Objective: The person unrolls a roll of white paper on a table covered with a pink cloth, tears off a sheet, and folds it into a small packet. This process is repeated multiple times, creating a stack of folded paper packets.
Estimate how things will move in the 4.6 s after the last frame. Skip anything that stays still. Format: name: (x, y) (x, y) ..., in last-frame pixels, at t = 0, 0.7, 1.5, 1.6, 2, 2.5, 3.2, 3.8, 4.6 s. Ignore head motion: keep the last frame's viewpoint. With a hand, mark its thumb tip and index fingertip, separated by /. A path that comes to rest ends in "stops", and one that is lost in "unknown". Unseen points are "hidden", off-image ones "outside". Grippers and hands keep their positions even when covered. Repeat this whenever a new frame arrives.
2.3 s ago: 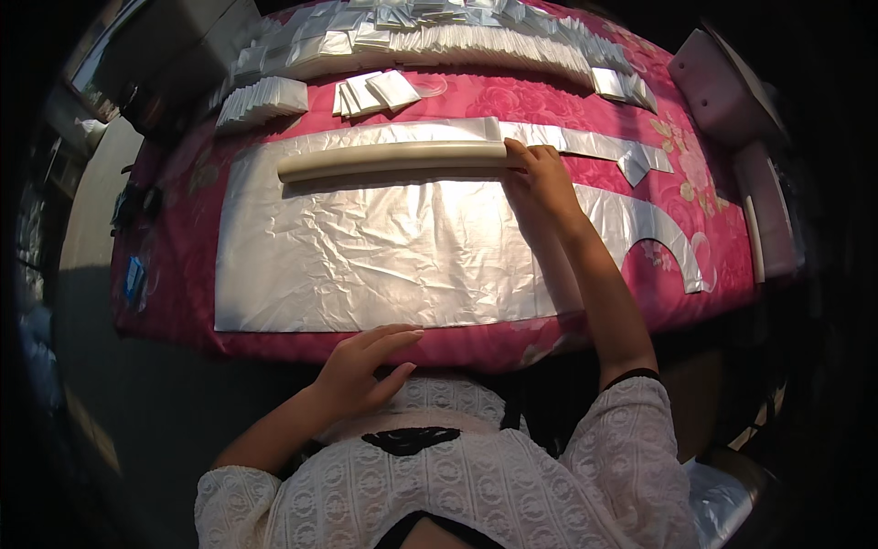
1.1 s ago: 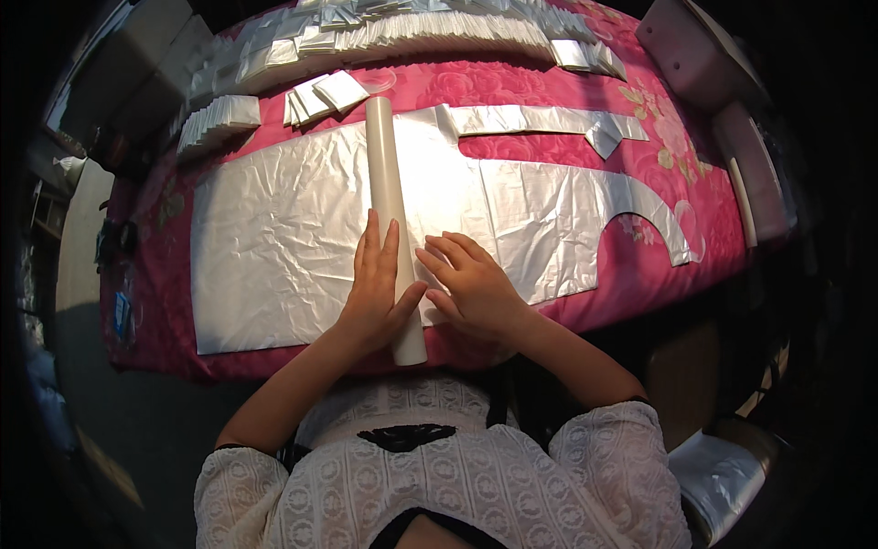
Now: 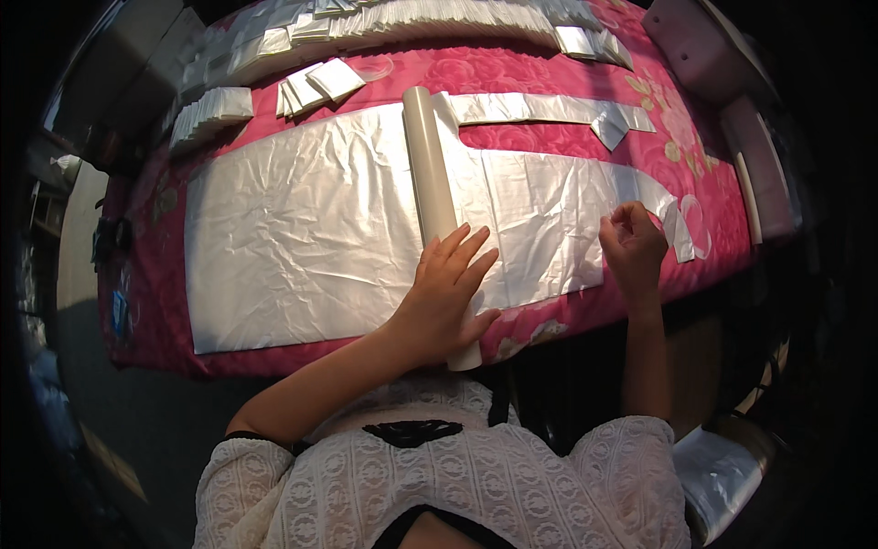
white plastic pipe: (438, 220) (441, 223) (450, 239) (445, 239) (445, 239) (445, 239) (452, 244) (358, 246) (224, 283)
thin white apron-shaped sheet: (405, 220) (367, 232) (338, 225) (334, 226) (343, 221) (318, 219) (304, 235) (277, 234) (210, 247)
left hand: (492, 313)/(490, 253) (239, 277)/(244, 265) (435, 262)/(423, 209) (434, 263)/(422, 209) (426, 263)/(420, 209) (436, 262)/(422, 211) (443, 262)/(432, 210) (213, 263)/(189, 222) (245, 377)/(204, 348)
right hand: (600, 221)/(611, 221) (454, 358)/(484, 356) (469, 332)/(491, 345) (457, 249)/(476, 274) (525, 87)/(507, 89) (404, 4)/outside (404, 272)/(382, 223) (312, 368)/(288, 332) (192, 288)/(181, 264)

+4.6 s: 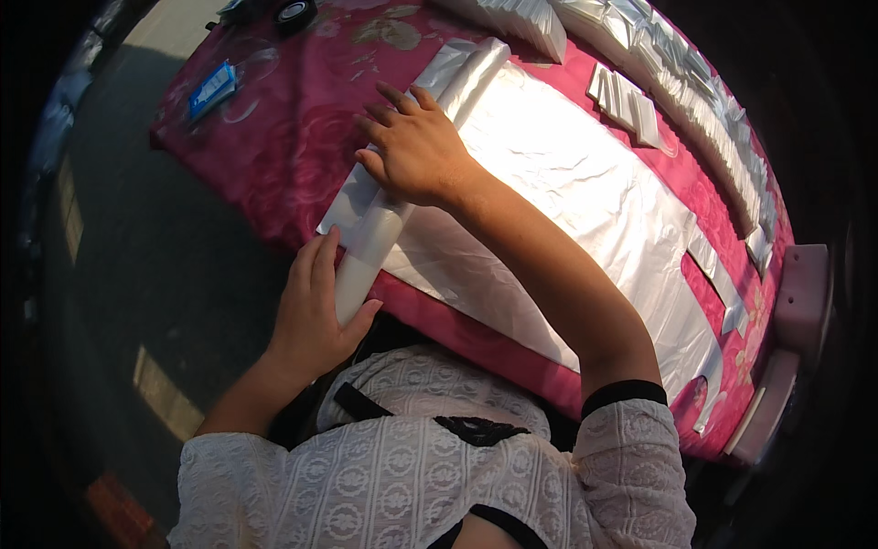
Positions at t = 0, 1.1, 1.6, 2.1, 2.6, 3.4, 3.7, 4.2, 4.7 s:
white plastic pipe: (409, 178) (535, 243) (522, 278) (520, 258) (518, 259) (463, 298) (440, 316) (459, 369) (583, 277)
thin white apron-shaped sheet: (425, 130) (548, 236) (540, 256) (547, 262) (545, 262) (513, 282) (524, 276) (593, 262) (609, 245)
left hand: (369, 301)/(338, 231) (476, 393)/(485, 347) (480, 407)/(496, 371) (487, 313)/(486, 318) (478, 312)/(485, 329) (410, 373)/(405, 346) (400, 374)/(396, 338) (345, 370)/(368, 336) (507, 375)/(557, 329)
right hand: (367, 151)/(367, 112) (589, 194)/(565, 173) (579, 211)/(555, 200) (566, 218)/(551, 207) (564, 220)/(547, 201) (593, 222)/(589, 230) (625, 213)/(622, 223) (689, 220)/(682, 219) (649, 188)/(644, 193)

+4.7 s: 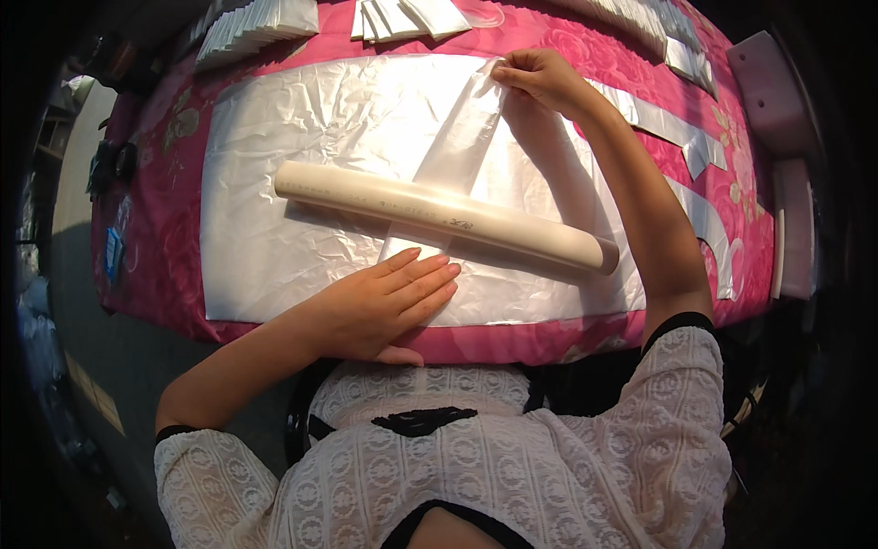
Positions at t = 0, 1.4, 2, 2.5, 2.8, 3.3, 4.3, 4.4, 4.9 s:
white plastic pipe: (450, 215) (442, 218) (460, 98) stops
thin white apron-shaped sheet: (450, 167) (443, 243) (442, 227) (444, 254) (453, 191) (448, 185) (442, 259) (441, 245) (436, 221)
left hand: (420, 359)/(448, 287) (447, 348)/(474, 318) (421, 362)/(442, 338) (425, 382)/(438, 262) (433, 300)/(401, 197) (440, 284)/(444, 222) (411, 307)/(428, 276) (412, 295)/(424, 257) (411, 233)/(376, 169)
right hand: (492, 72)/(494, 80) (487, 225)/(462, 195) (487, 282)/(444, 257) (475, 288)/(458, 267) (471, 227)/(475, 243) (476, 231)/(476, 186) (482, 278)/(460, 268) (476, 267)/(467, 259) (456, 217)/(476, 237)

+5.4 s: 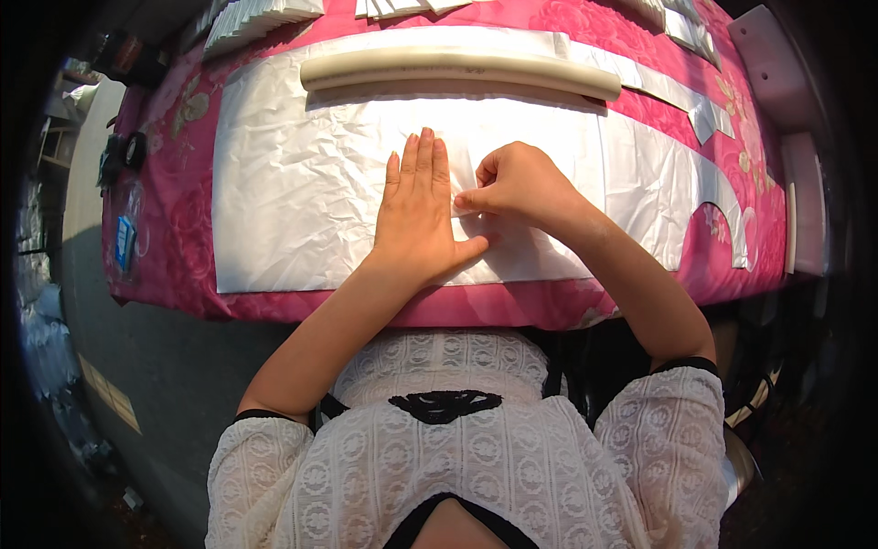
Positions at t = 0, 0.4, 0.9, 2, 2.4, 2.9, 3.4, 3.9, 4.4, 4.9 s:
white plastic pipe: (462, 66) (462, 66) (462, 66) (467, 82) (489, 174) (536, 181) (546, 164) (542, 185) (567, 202) (571, 199)
thin white apron-shaped sheet: (456, 185) (434, 179) hidden outside stops
thin white apron-shaped sheet: (364, 172) (364, 172) (364, 172) (364, 172) (364, 172) (564, 173) (539, 172) (435, 166) (444, 153) (428, 148)
left hand: (489, 235)/(434, 141) (424, 257)/(405, 210) (354, 348)/(359, 343) (384, 323)/(386, 295) (508, 266)/(497, 172) (552, 269)/(568, 196) (503, 229)/(504, 231) (258, 211)/(261, 207) (528, 218)/(543, 162) (528, 227)/(534, 162)
right hand: (471, 201)/(489, 203) (445, 193)/(440, 145) (332, 349)/(316, 314) (538, 112)/(533, 73) (559, 232)/(557, 189) (726, 211)/(729, 206) (519, 336)/(537, 312) (538, 324)/(561, 326) (555, 337)/(565, 336) (571, 49)/(554, 66)

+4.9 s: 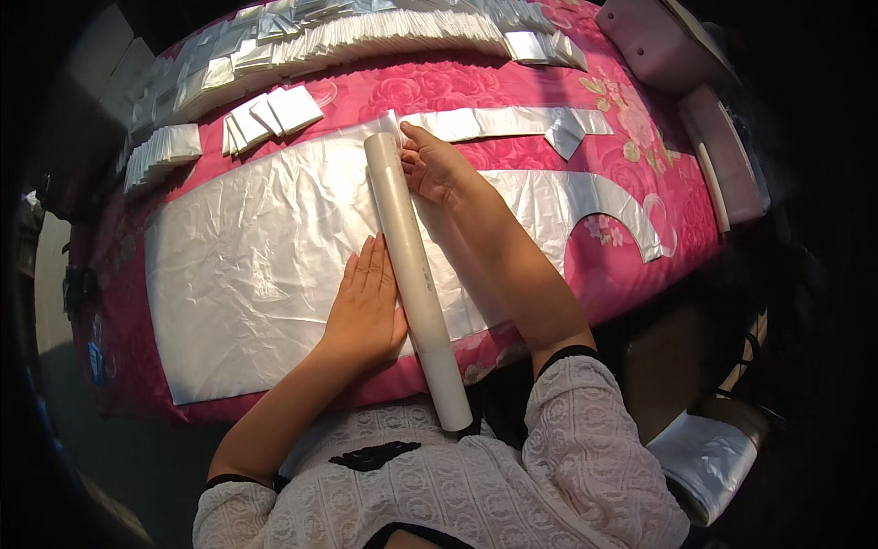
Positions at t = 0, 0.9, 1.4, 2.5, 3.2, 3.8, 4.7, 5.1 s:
white plastic pipe: (413, 274) (413, 274) (421, 288) (186, 326) (197, 329) (282, 359) (290, 422) (335, 329)
thin white apron-shaped sheet: (302, 261) (304, 238) (266, 273) (170, 279) (187, 310) (287, 323) (396, 230) (339, 258)
left hand: (399, 308)/(388, 249) (405, 297)/(391, 245) (425, 310)/(400, 244) (231, 429)/(185, 400) (230, 446)/(263, 404) (261, 440)/(293, 426) (267, 494)/(275, 476) (254, 397)/(249, 356)
right hand: (404, 125)/(395, 147) (203, 305)/(194, 274) (390, 300)/(370, 250) (173, 350)/(153, 322) (139, 305)/(154, 274) (286, 190)/(297, 179) (434, 126)/(433, 128) (355, 156)/(358, 160)

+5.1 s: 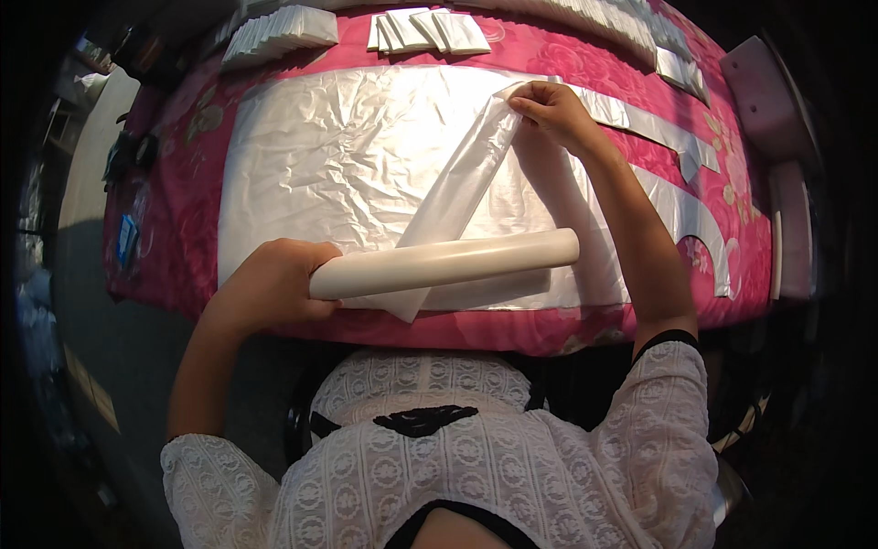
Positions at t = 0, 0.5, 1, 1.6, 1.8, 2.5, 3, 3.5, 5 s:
white plastic pipe: (442, 262) (443, 226) (544, 157) (457, 194) (455, 105) stops
thin white apron-shaped sheet: (460, 192) (453, 183) (444, 216) (435, 237) (437, 217) (433, 245) (436, 181) (432, 185) (458, 202)
left hand: (332, 310)/(341, 263) (428, 368)/(441, 293) (452, 380)/(463, 308) (436, 340)/(465, 312) (435, 345)/(464, 317) (414, 330)/(424, 248) (437, 281)/(417, 203) (423, 259)/(430, 229) (476, 258)/(450, 167)
right hand: (515, 101)/(513, 106) (503, 89)/(505, 82) (568, 189)/(565, 152) (489, 203)/(468, 174) (483, 120)/(463, 92) (465, 278)/(444, 256) (454, 208)/(465, 228) (454, 236)/(441, 185) (464, 211)/(480, 230)

